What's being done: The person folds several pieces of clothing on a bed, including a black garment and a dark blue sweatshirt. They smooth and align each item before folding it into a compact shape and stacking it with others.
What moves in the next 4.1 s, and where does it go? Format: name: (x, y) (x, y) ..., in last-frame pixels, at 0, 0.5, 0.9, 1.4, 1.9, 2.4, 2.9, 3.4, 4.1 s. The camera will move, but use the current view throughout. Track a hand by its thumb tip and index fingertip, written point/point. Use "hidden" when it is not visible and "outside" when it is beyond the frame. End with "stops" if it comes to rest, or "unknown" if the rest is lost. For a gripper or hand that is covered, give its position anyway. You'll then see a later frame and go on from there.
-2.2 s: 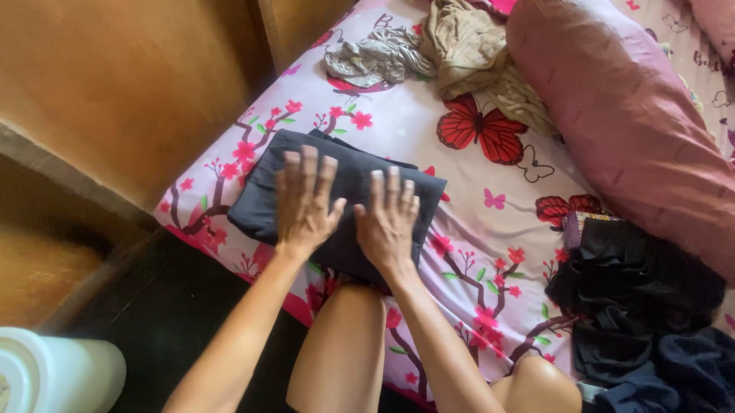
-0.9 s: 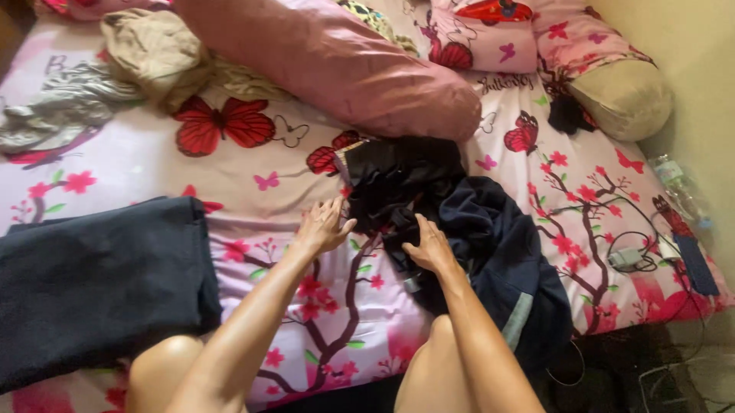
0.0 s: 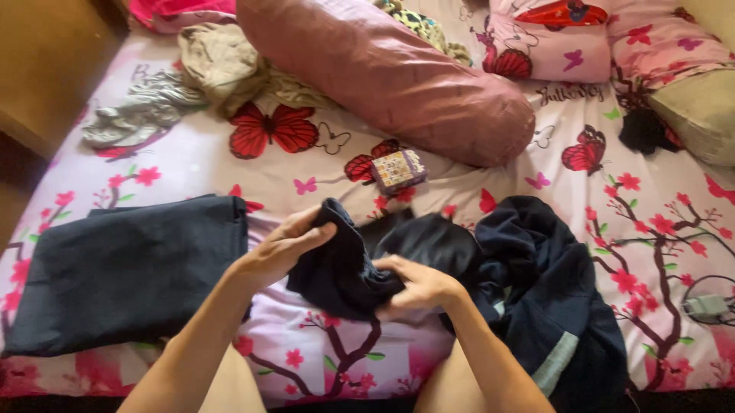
black pants with elastic waistband: (373, 264) (281, 283) (184, 315) (236, 255) (238, 277) (285, 243) (288, 129) (289, 40) (299, 154)
left hand: (330, 232)/(349, 225) (210, 189)/(231, 174) (159, 155)/(182, 139) (192, 170)/(205, 144) (292, 196)/(294, 181) (227, 206)/(246, 179) outside outside (170, 41)/(184, 49)
right hand: (383, 313)/(365, 285) (411, 262)/(372, 216) (378, 323)/(319, 257) (351, 262)/(330, 200) (324, 223)/(305, 199) (451, 154)/(435, 139) (429, 65)/(404, 62) outside (426, 68)/(434, 41)

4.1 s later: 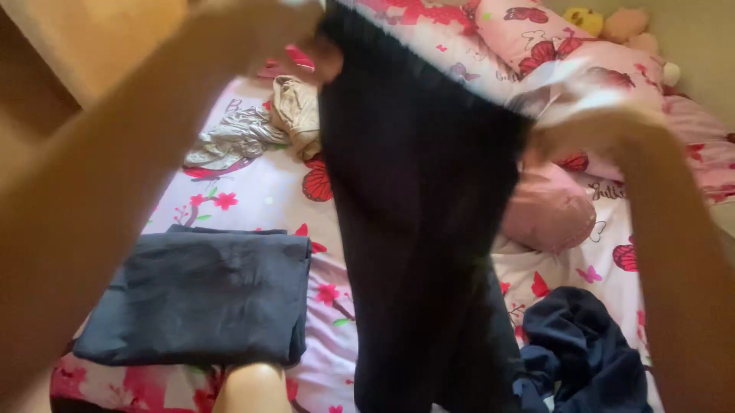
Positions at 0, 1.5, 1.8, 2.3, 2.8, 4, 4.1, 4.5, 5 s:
black pants with elastic waistband: (419, 218) (390, 291) (383, 291) (384, 290) (392, 298) (299, 150) (272, 134) (246, 249) (228, 271)
left hand: (319, 104)/(320, 107) (351, 292)/(330, 271) (337, 266)/(326, 259) (336, 258)/(334, 269) (336, 234)/(335, 255) unknown
right hand: (524, 153)/(528, 128) (436, 305)/(440, 292) (424, 274)/(431, 273) (428, 267)/(434, 265) (446, 254)/(449, 258) (447, 114)/(439, 127) (412, 135)/(408, 146) (310, 282)/(303, 276) (287, 334)/(273, 335)

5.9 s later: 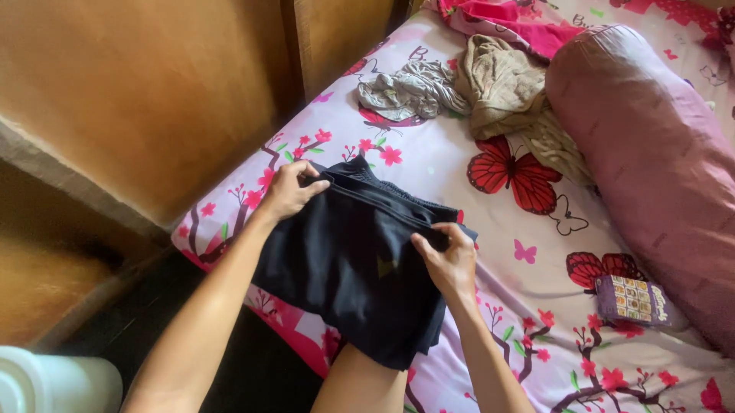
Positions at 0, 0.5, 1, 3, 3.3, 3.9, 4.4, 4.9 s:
black pants with elastic waistband: (356, 258) (361, 242) (338, 229) (303, 197) stops
navy sweatshirt with gray stripes: outside outside outside outside (619, 387) (616, 389) (639, 401) (631, 404)
left hand: (327, 184)/(320, 175) (343, 145)/(331, 142) (411, 191)/(414, 172) (482, 204)/(456, 144) (542, 403)/(505, 382) (503, 318)/(499, 332) (574, 404)/(574, 384) (557, 353)/(538, 369)
right hand: (416, 236)/(431, 225) (455, 202)/(459, 210) (506, 245)/(511, 236) outside outside outside outside outside/(537, 410)

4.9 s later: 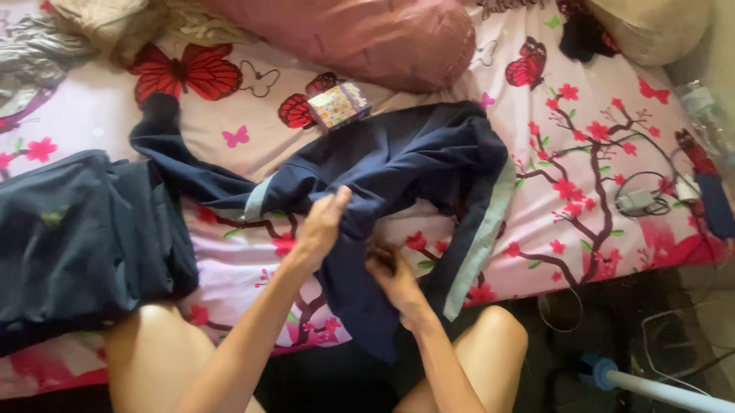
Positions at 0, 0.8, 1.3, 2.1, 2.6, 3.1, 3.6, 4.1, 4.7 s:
navy sweatshirt with gray stripes: (379, 189) (337, 197) (319, 214) (314, 209) (339, 205) (339, 211) (339, 195) (346, 193) (343, 200)
small purple patterned box: (339, 106) (339, 106) (339, 106) (339, 106) (339, 106) (339, 106) (339, 106) (331, 116) (452, 124)
left hand: (345, 192)/(352, 214) (248, 191)/(263, 198) (228, 196)/(228, 212) (235, 192)/(237, 180) (323, 259)/(310, 225) (323, 274)/(297, 241) (290, 215)/(288, 199) (295, 190)/(289, 169) (286, 190)/(282, 169)
right hand: (366, 255)/(368, 242) (318, 234)/(327, 220) (369, 224)/(366, 243) (356, 207)/(362, 190) (333, 247)/(348, 219) (345, 247)/(349, 236) (367, 148)/(371, 154) (329, 127)/(353, 117) (451, 134)/(471, 132)

